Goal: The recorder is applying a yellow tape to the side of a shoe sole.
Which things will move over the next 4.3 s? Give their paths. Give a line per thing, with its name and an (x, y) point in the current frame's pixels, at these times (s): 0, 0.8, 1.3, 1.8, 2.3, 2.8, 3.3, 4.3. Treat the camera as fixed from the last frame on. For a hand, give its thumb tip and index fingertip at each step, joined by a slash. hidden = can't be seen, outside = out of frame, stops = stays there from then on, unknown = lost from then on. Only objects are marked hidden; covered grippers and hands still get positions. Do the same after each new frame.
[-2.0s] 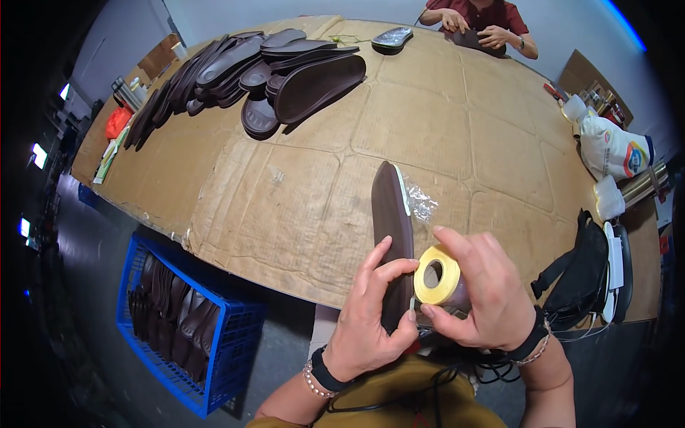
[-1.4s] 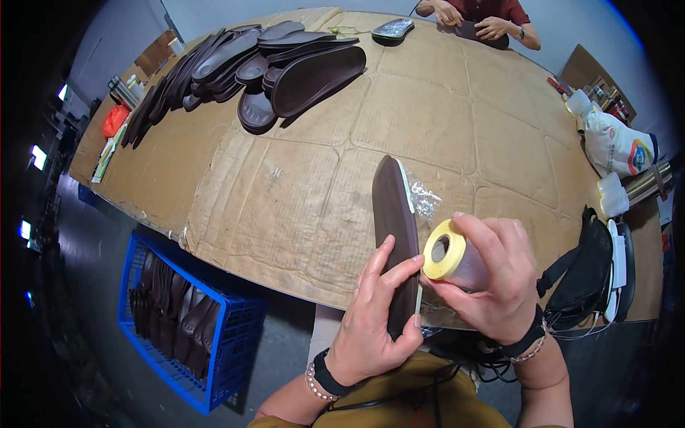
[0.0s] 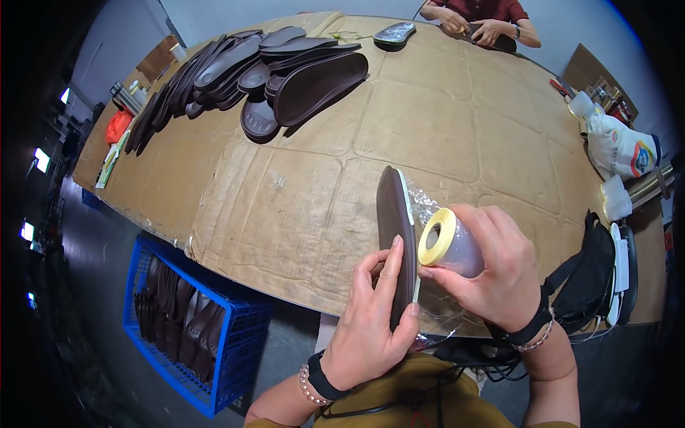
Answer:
dark brown shoe sole: (399, 253) (398, 264) (397, 274) (402, 280) (401, 280) (396, 272) (404, 286) (405, 288)
roll of yellow tape with clear film: (448, 241) (444, 244) (445, 261) (450, 245) (445, 246) (440, 243) (453, 235) (447, 248)
left hand: (412, 309)/(394, 238) (413, 303)/(375, 218) (411, 303)/(381, 215) (416, 314)/(389, 227) (417, 313)/(388, 228) (405, 274)/(379, 212) (415, 290)/(383, 220) (424, 301)/(393, 223)
right hand: (428, 269)/(452, 212) (428, 271)/(451, 215) (430, 285)/(448, 231) (433, 269)/(459, 222) (429, 272)/(452, 222) (425, 269)/(448, 215) (432, 266)/(456, 208) (429, 272)/(457, 221)

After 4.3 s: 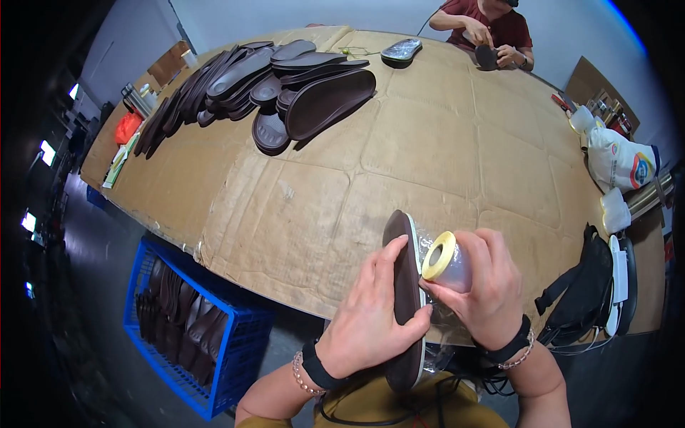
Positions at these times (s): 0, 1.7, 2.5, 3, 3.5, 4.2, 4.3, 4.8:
roll of yellow tape with clear film: (447, 260) (450, 270) (447, 281) (446, 285) (457, 268) (438, 256) stops
left hand: (425, 309)/(397, 236) (420, 313)/(413, 251) (417, 314)/(406, 264) (414, 313)/(406, 263) (415, 315)/(410, 258) (416, 315)/(410, 256) (416, 314)/(410, 255) (413, 299)/(405, 259)
right hand: (430, 282)/(457, 235) (441, 296)/(454, 237) (437, 315)/(438, 238) (436, 322)/(427, 241) (441, 304)/(438, 224) (429, 279)/(431, 216) stops

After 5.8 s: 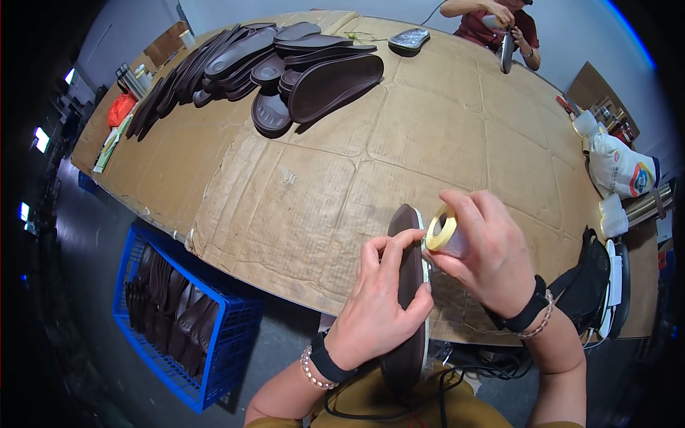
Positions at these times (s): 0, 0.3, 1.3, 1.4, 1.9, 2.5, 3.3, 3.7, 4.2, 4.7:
roll of yellow tape with clear film: (446, 230) (442, 234) (444, 222) (444, 221) (443, 219) (440, 219) (438, 219) (436, 217) (435, 212) (451, 183)
left hand: (421, 286)/(416, 229) (419, 287)/(407, 221) (420, 274)/(407, 202) unknown
right hand: (437, 255)/(446, 197) (434, 254)/(443, 202) (432, 246)/(441, 193) (433, 245)/(441, 192) (431, 243)/(440, 189) (428, 243)/(439, 190) (430, 242)/(435, 185) (425, 239)/(434, 178) (421, 231)/(435, 181) (437, 190)/(455, 151)

